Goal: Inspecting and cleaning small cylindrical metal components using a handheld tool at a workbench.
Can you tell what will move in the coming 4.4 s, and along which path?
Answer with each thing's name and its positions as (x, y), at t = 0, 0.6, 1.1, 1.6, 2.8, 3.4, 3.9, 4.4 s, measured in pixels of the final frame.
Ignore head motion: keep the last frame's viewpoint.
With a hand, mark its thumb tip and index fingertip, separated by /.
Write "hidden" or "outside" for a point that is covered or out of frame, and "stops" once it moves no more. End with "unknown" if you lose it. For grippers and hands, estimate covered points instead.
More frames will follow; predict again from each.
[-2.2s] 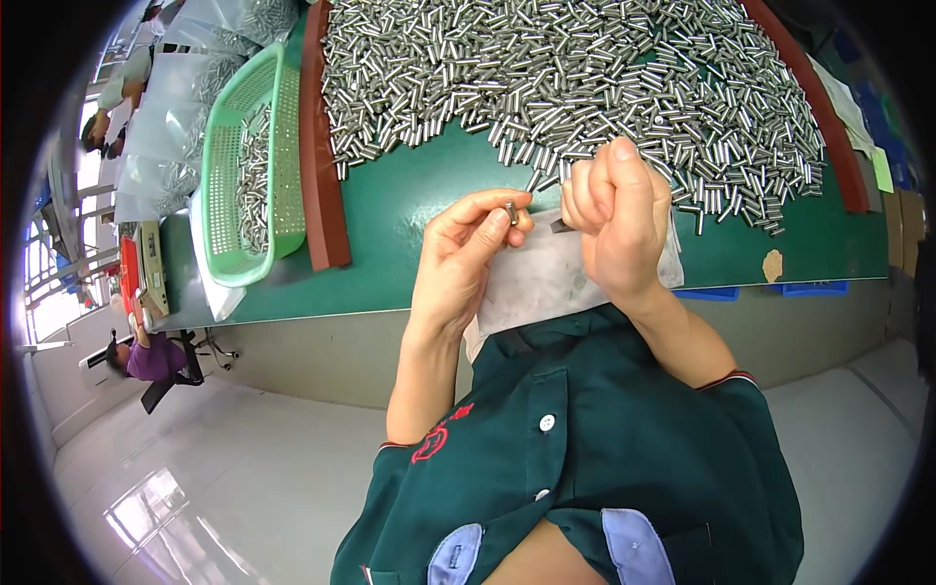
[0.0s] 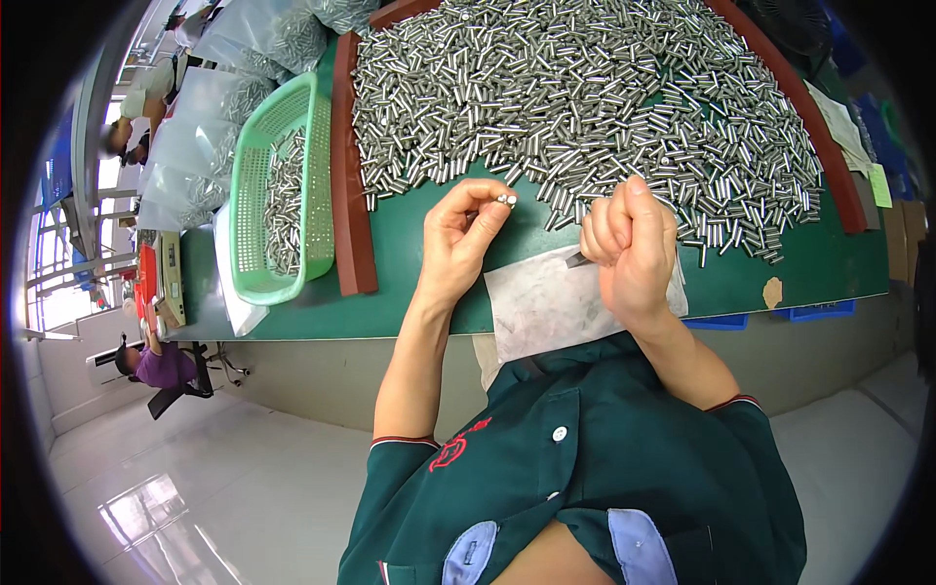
handful of small metal cylinders: (506, 199) (548, 271) (549, 272) (549, 272) (549, 275) (557, 277) stops
left hand: (505, 207)/(507, 201) (543, 279)/(538, 276) (544, 278)/(540, 273) (544, 279)/(539, 276) (542, 284)/(539, 275) (544, 283)/(538, 283) unknown
right hand: (632, 180)/(625, 241) (647, 174)/(638, 234) (651, 176)/(644, 237) (650, 175)/(644, 237) (658, 187)/(648, 252) (638, 186)/(637, 247) (643, 186)/(637, 247) (625, 203)/(620, 263)

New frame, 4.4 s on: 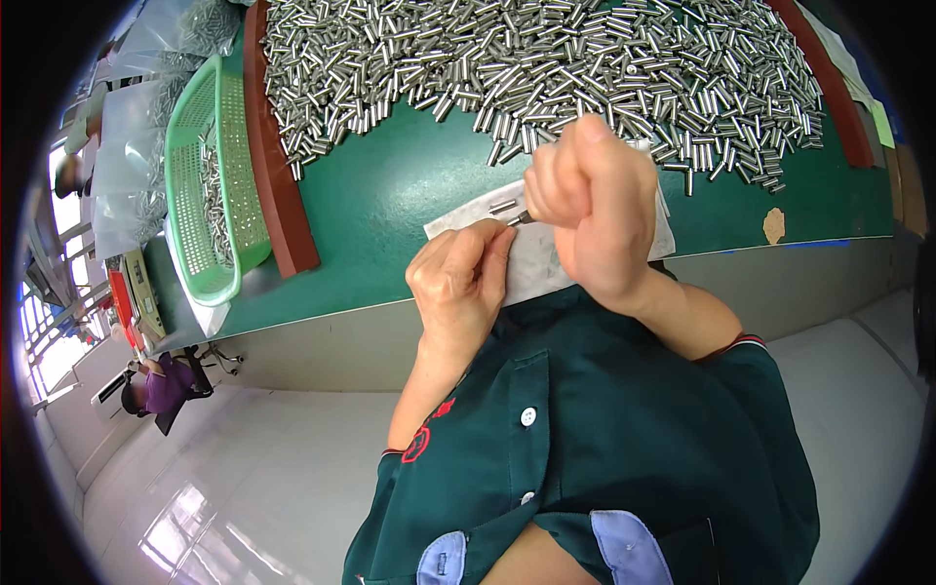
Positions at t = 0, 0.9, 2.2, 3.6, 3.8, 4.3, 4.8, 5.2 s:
flat metal scraper tool: (526, 216) (552, 204) (549, 195) hidden (551, 189) (535, 200) (539, 200) (529, 204)
handful of small metal cylinders: (513, 221) (508, 203) (404, 174) (450, 135) (498, 189) (516, 211) stops
left hand: (499, 233)/(493, 235) (496, 214)/(496, 204) (379, 169)/(418, 147) (449, 144)/(446, 139) (484, 197)/(479, 190) (505, 222)/(495, 225) stops
right hand: (581, 123)/(584, 201) (634, 115)/(621, 196) (650, 108)/(638, 184) unknown

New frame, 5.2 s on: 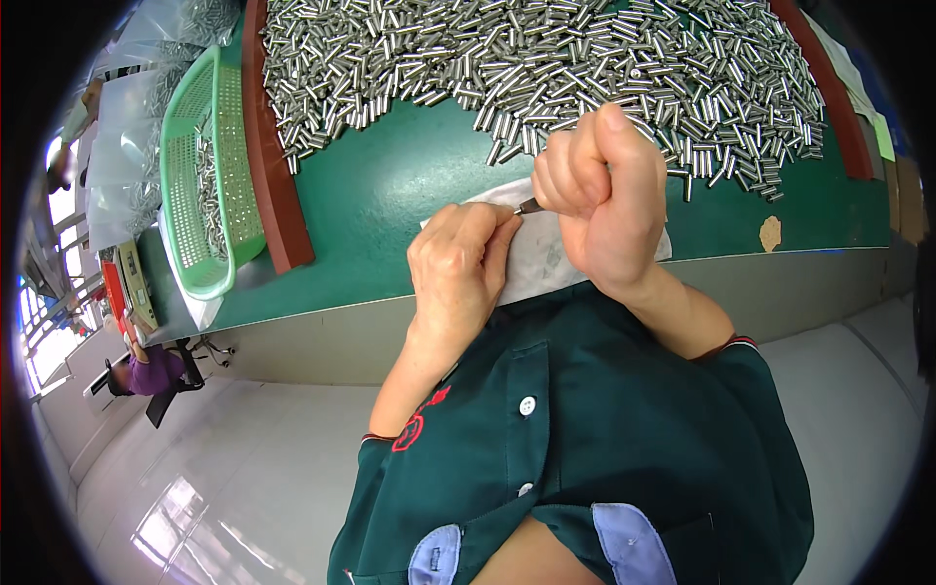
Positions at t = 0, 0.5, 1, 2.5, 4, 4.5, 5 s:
handful of small metal cylinders: (516, 212) (489, 206) hidden (417, 134) (404, 119) (402, 125) (436, 133)
left hand: (506, 223)/(498, 227) (485, 213)/(482, 211) (401, 147)/(424, 157) (398, 129)/(422, 111) (389, 114)/(410, 100) (439, 97)/(440, 116) (463, 146)/(434, 129)
right hand: (610, 110)/(599, 191) (585, 98)/(586, 180) (592, 93)/(595, 177) (599, 96)/(604, 174) unknown

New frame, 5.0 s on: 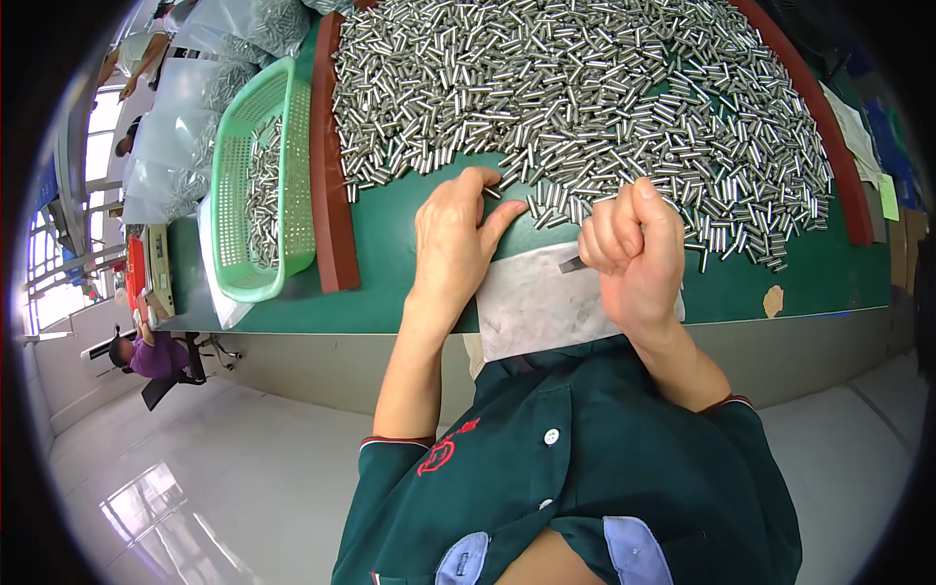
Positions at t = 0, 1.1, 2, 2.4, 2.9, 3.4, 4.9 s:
flat metal scraper tool: (572, 265) (572, 266) (559, 262) (552, 263) (542, 264) (554, 261) (551, 261)
handful of small metal cylinders: (490, 192) (458, 236) (542, 264) (544, 263) (542, 264) (471, 242) (477, 209)
left hand: (512, 207)/(489, 188) (489, 228)/(484, 229) (531, 273)/(521, 274) (532, 269)/(524, 267) (528, 274)/(523, 271) (461, 241)/(472, 249) (464, 202)/(486, 200)

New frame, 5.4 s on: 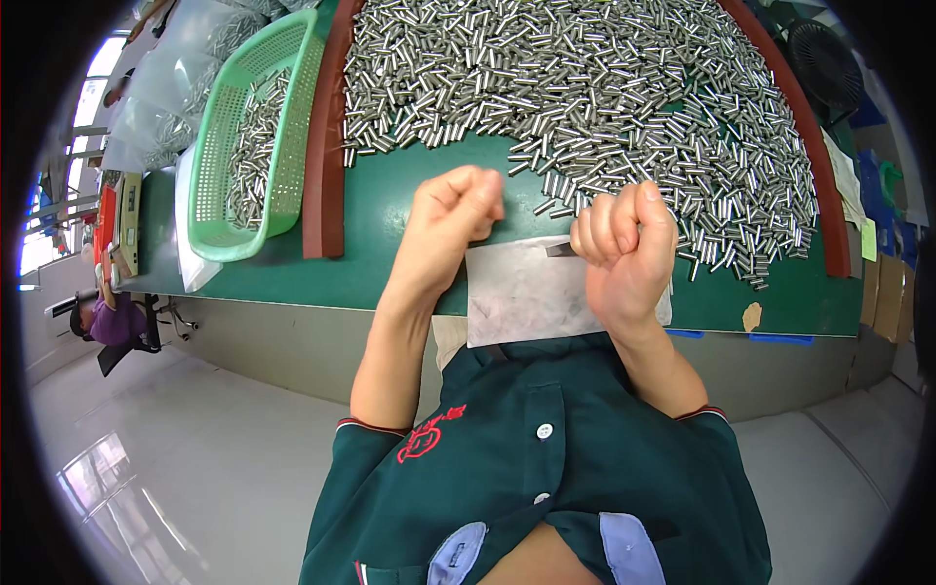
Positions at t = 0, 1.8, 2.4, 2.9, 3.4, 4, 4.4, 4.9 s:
handful of small metal cylinders: hidden (466, 166) (479, 172) (488, 182) (496, 213) (534, 253) stops
left hand: (487, 177)/(500, 200) (470, 168)/(482, 153) (481, 174)/(492, 164) (490, 185)/(502, 173) (513, 220)/(511, 213) (522, 261)/(514, 259) stops

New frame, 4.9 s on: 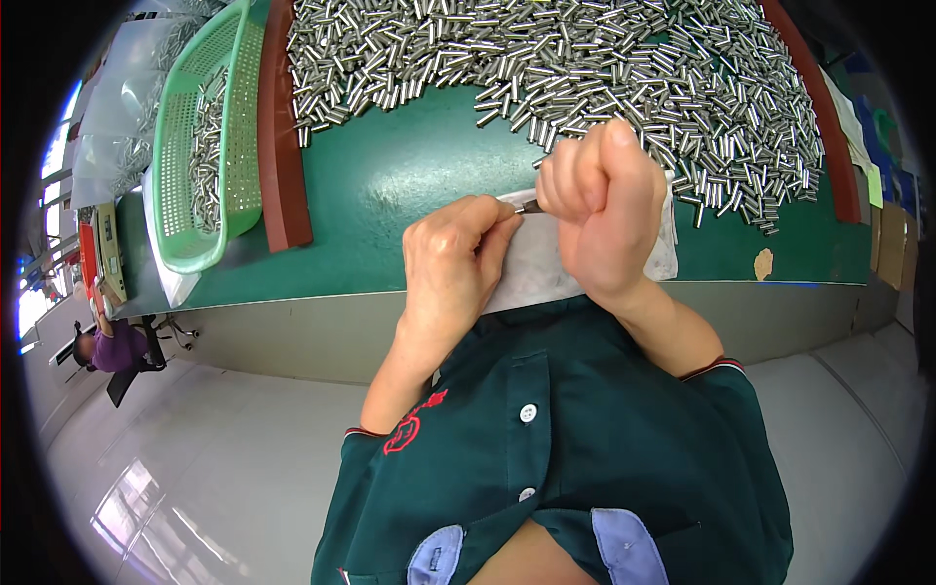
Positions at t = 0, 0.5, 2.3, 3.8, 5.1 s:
handful of small metal cylinders: (519, 211) (467, 183) hidden hidden (443, 158)
left hand: (505, 221)/(495, 225) (453, 182)/(472, 180) (494, 107)/(454, 115) (485, 111)/(479, 101) (492, 144)/(489, 131)

